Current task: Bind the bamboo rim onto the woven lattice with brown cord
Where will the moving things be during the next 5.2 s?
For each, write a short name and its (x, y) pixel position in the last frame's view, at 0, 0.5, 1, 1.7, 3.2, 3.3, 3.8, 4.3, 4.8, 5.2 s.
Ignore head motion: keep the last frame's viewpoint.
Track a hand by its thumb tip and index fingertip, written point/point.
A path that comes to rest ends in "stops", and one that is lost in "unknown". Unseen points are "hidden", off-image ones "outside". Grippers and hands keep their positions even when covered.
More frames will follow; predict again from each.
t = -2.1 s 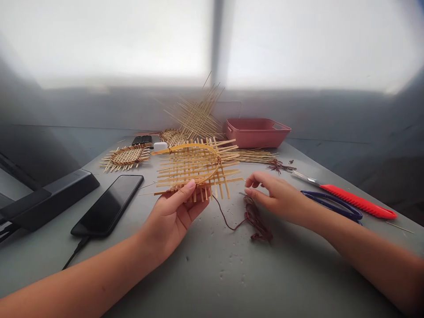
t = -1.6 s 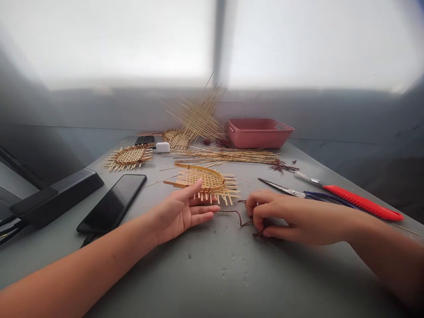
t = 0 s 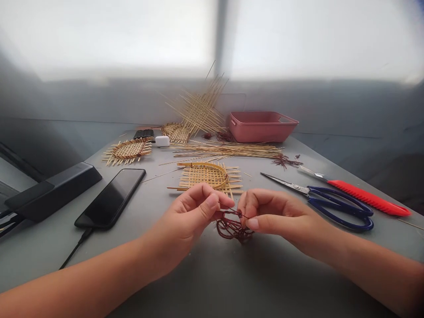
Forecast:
brown cord: (234, 228) (239, 234) (246, 219) (251, 210) (258, 213) (258, 214) (251, 219) (249, 222) (248, 224) (239, 224)
left hand: (223, 195)/(219, 209) (226, 194)/(212, 208) (249, 230)/(236, 218) (216, 204)/(210, 201) (228, 206)/(220, 198) (227, 206)/(220, 199) (225, 206)/(220, 196) (234, 211)/(230, 207) (226, 211)/(221, 207) (237, 225)/(228, 219)
right hand: (245, 224)/(254, 226) (248, 229)/(263, 233) (244, 199)/(251, 203) (253, 187)/(259, 191) (259, 186)/(264, 192) (263, 182)/(270, 188) (253, 180)/(258, 188) (272, 170)/(277, 181) (257, 190)/(260, 182) (240, 232)/(244, 241)

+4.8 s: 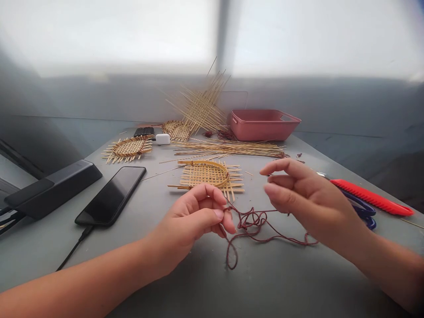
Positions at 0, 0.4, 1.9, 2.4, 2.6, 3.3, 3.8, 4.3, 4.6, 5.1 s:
brown cord: (252, 223) (242, 222) (251, 242) (258, 236) (257, 236) (253, 235) (251, 229) (222, 225) (199, 245) (243, 179)
left hand: (229, 210)/(224, 206) (242, 224)/(231, 218) (224, 198)/(211, 217) (225, 206)/(219, 230) (227, 216)/(225, 228) (217, 232)/(208, 241) (233, 216)/(216, 240) (218, 191)/(210, 217) (219, 191)/(213, 212) (216, 193)/(211, 214)
right hand: (261, 189)/(264, 180) (243, 231)/(248, 240) unknown

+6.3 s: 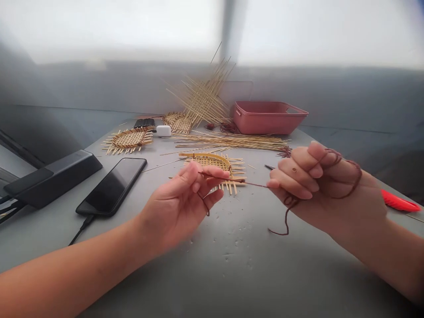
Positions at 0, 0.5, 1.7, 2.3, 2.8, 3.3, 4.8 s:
woven bamboo lattice with curved rim: (211, 167) (211, 167) (211, 167) (205, 165) (206, 160) (211, 146) (243, 165)
brown cord: (265, 186) (276, 183) (293, 295) (290, 245) (290, 245) (290, 245) (266, 248)
left hand: (202, 162)/(209, 174) (182, 147)/(177, 166) outside (195, 194)/(187, 185) (217, 180)/(214, 187) (201, 160)/(201, 160) (242, 211)/(241, 183)
right hand: (303, 152)/(328, 177) (318, 139)/(346, 160) (232, 223)/(223, 220) (228, 187)/(231, 195) (240, 172)/(237, 178) (266, 167)/(275, 174) (252, 189)/(245, 197)

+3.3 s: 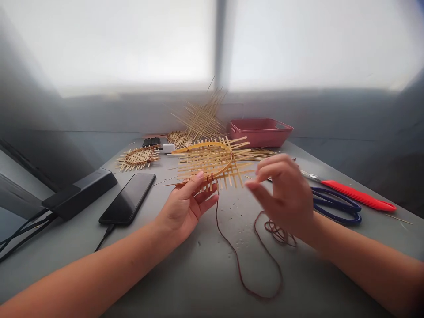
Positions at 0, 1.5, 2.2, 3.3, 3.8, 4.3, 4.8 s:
woven bamboo lattice with curved rim: (211, 163) (229, 174) (224, 173) (215, 157) (218, 160) (218, 168) (215, 170)
brown cord: (273, 235) (256, 238) (259, 237) (278, 229) (276, 223) (260, 230) (252, 231)
left hand: (204, 173)/(204, 173) (233, 207)/(233, 188) (227, 194)/(229, 190) (214, 179)/(212, 176) (217, 179)/(215, 181) (218, 182)/(216, 188) (219, 188)/(219, 185)
right hand: (249, 176)/(254, 180) (240, 192)/(237, 199) (235, 192)/(232, 200) (293, 201)/(294, 202) (259, 194)/(259, 190) (230, 193)/(233, 198) (226, 199)/(228, 198)

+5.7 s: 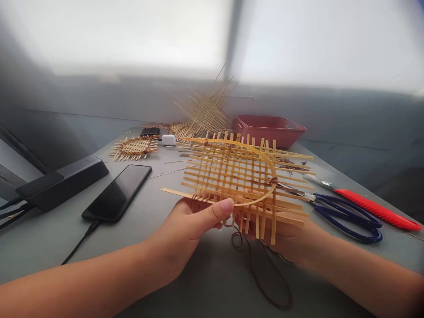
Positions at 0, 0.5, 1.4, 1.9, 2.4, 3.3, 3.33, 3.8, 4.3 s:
left hand: (234, 200)/(231, 203) (234, 201)/(234, 200) (232, 194)/(234, 187) (232, 194)/(236, 190) (233, 195)/(236, 194) (237, 201)/(238, 199) (237, 201)/(238, 200) (237, 203)/(239, 200) (236, 202)/(238, 196)
right hand: (240, 209)/(237, 215) (241, 211)/(235, 214) (240, 206)/(221, 186) (236, 213)/(234, 206) (239, 201)/(223, 196) unknown

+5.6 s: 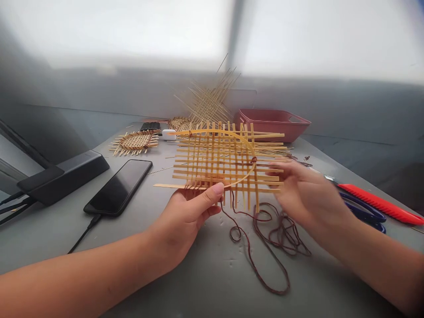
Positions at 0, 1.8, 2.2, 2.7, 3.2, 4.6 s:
brown cord: (268, 235) (271, 235) (266, 240) (260, 239) (259, 239) (255, 239)
right hand: (268, 161)/(270, 163) (251, 168)/(244, 169) (235, 190)/(237, 199) (233, 196)/(232, 203) (233, 194)/(235, 198) (232, 199)/(229, 195)

